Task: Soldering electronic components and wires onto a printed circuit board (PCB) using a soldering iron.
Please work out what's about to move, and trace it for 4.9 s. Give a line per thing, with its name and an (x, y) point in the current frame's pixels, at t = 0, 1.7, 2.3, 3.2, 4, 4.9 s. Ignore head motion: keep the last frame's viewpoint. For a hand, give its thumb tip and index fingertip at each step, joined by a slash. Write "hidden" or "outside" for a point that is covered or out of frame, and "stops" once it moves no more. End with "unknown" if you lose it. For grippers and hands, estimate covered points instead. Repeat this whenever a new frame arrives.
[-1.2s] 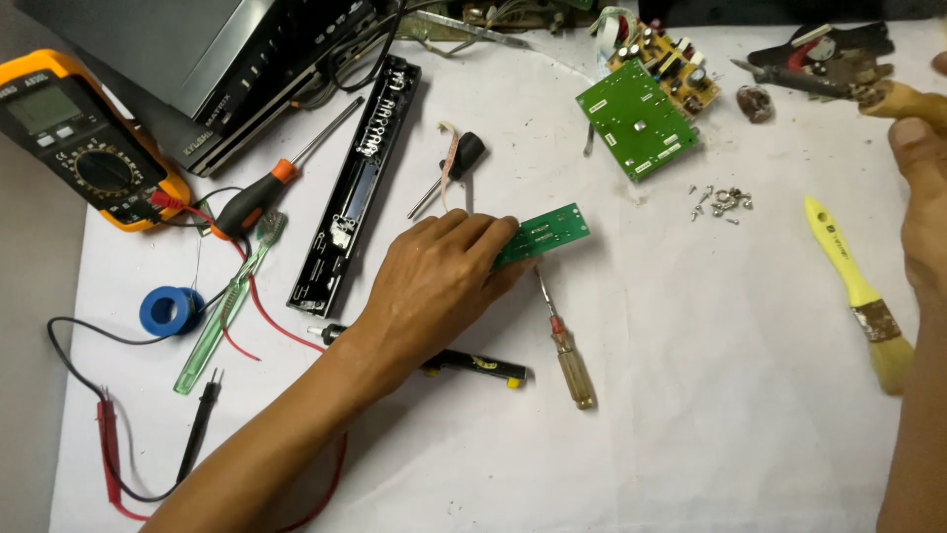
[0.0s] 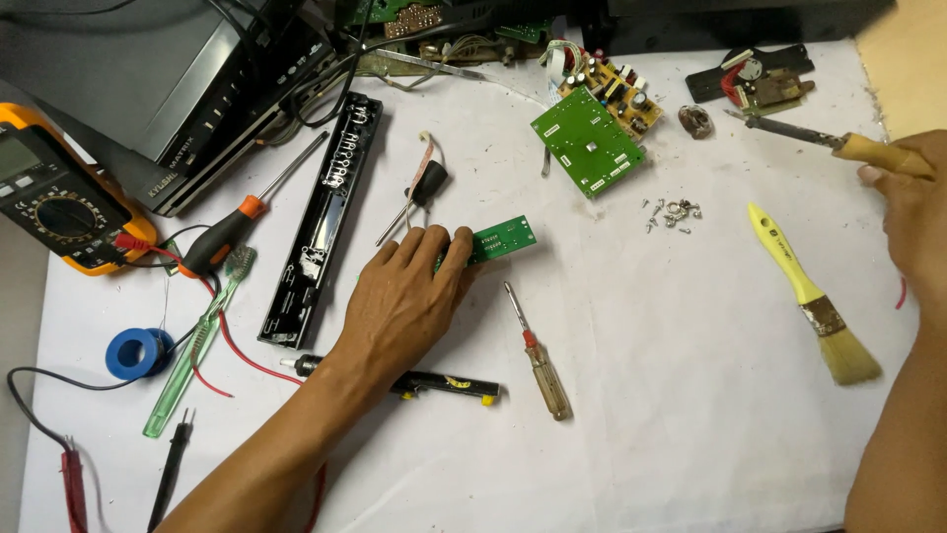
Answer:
narrow green and brown display circuit board with ribbon cable: (476, 247) (508, 334) (505, 335) (498, 301) (489, 277) (503, 298)
soldering iron with wooden handle: (843, 145) (870, 103) (872, 138) (805, 157) stops
screwdriver with clear handle and red collar: (534, 349) (534, 349) (534, 349) (587, 308) (693, 247) (678, 281)
left hand: (475, 261)/(463, 236) (485, 323)/(522, 307) (491, 306)/(510, 312) (480, 297)/(508, 273) (493, 294)/(521, 256) (503, 312)/(542, 280)
right hand: (869, 161)/(884, 156) (874, 147)/(888, 134) (866, 166)/(896, 181) (598, 303)/(570, 277) (788, 242)/(755, 225) (754, 268)/(737, 254)

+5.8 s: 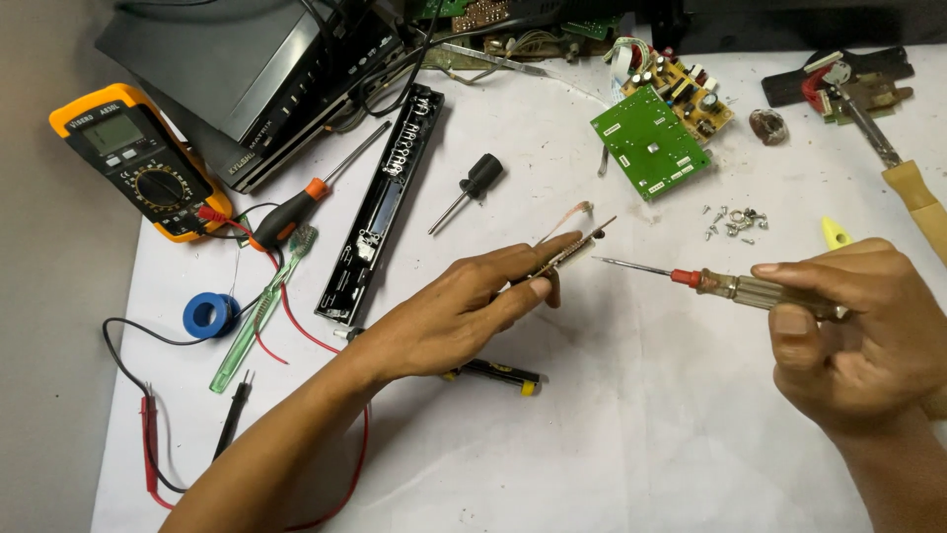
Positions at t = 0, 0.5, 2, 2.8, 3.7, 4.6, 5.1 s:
narrow green and brown display circuit board with ribbon cable: (550, 264) (539, 243) (531, 239) (525, 251) (546, 267) (536, 281) (524, 267)
soldering iron with wooden handle: (898, 169) (898, 169) (898, 169) (898, 169) (898, 169) (898, 169) (827, 197)
screwdriver with clear handle and red collar: (710, 281) (719, 265) (651, 262) (640, 280) (642, 302) (539, 186) (505, 168)
left hand: (545, 283)/(583, 230) (525, 246)/(540, 246) (519, 236)/(542, 228) (557, 278)/(546, 229) (509, 282)/(564, 259) (528, 277)/(556, 231) (514, 263)/(533, 210)
right hand: (773, 305)/(753, 277) (790, 280)/(795, 250) (674, 288)/(693, 284) (647, 299)/(667, 296) (638, 321)/(653, 293) unknown

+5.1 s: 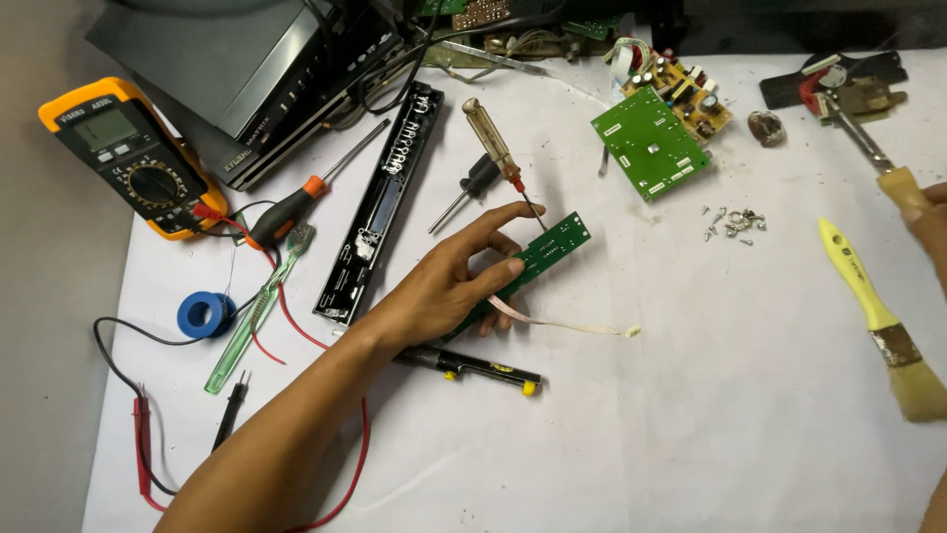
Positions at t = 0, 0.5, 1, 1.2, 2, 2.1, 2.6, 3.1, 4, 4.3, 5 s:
narrow green and brown display circuit board with ribbon cable: (525, 266) (525, 279) (526, 280) (526, 281) (526, 284) stops
soldering iron with wooden handle: (828, 200) (756, 228) (613, 219) (601, 222) (587, 235) (584, 235) (584, 238) (593, 237) (587, 240) (582, 241) (577, 243)
screwdriver with clear handle and red collar: (507, 167) (520, 176) (525, 179) (524, 179) (525, 180) (525, 180) (526, 180) (524, 182) (529, 184) stops
left hand: (516, 262)/(535, 209) (522, 274)/(551, 229) (524, 274)/(555, 231) (524, 273)/(554, 231) (524, 276)/(554, 231) (523, 276)/(553, 231) (523, 275)/(553, 232) (524, 274)/(552, 231) (527, 280)/(555, 234) stops

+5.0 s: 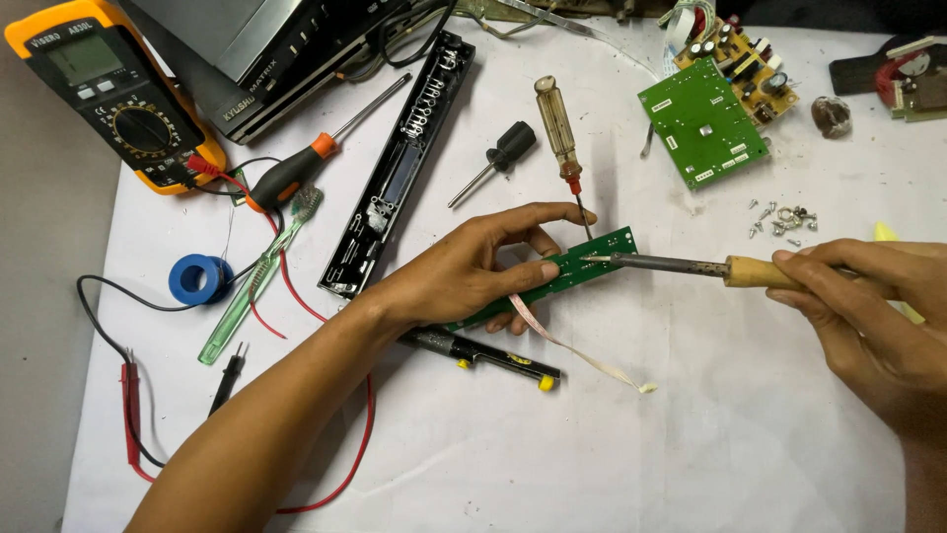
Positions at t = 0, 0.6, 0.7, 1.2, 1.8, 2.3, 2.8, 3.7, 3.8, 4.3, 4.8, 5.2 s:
narrow green and brown display circuit board with ribbon cable: (553, 278) (553, 279) (554, 279) (555, 281) (556, 282) (556, 283) (556, 284) (582, 283) (604, 292) (604, 287) (606, 278) (593, 271)
soldering iron with wooden handle: (729, 271) (733, 270) (739, 269) (741, 270) (737, 275) (741, 275) (736, 276) (865, 210) (836, 210) (803, 257) (736, 263) (741, 256)
screwdriver with clear handle and red collar: (570, 164) (570, 164) (569, 165) (570, 166) (571, 168) (572, 169) (571, 170) (612, 220) (654, 267) (670, 334) (653, 327) (663, 323)
left hand: (556, 272)/(590, 219) (556, 272)/(589, 220) (557, 272)/(590, 221) (557, 274)/(591, 221) (556, 275)/(593, 221) (558, 277)/(592, 221) (557, 277)/(594, 223) (560, 290)/(614, 249) (568, 300)/(635, 261) (543, 315)/(637, 276) (544, 297)/(599, 256) (535, 275)/(560, 280)
right hand: (778, 276)/(784, 253) (779, 277)/(787, 255) (789, 275)/(798, 253) (792, 276)/(801, 256) (790, 285)/(798, 265) (796, 284)/(803, 259) (790, 283)/(796, 264) (885, 252)/(868, 225) (810, 273)/(783, 254) (766, 353)/(704, 292) (702, 356)/(667, 317) (717, 347)/(667, 315)

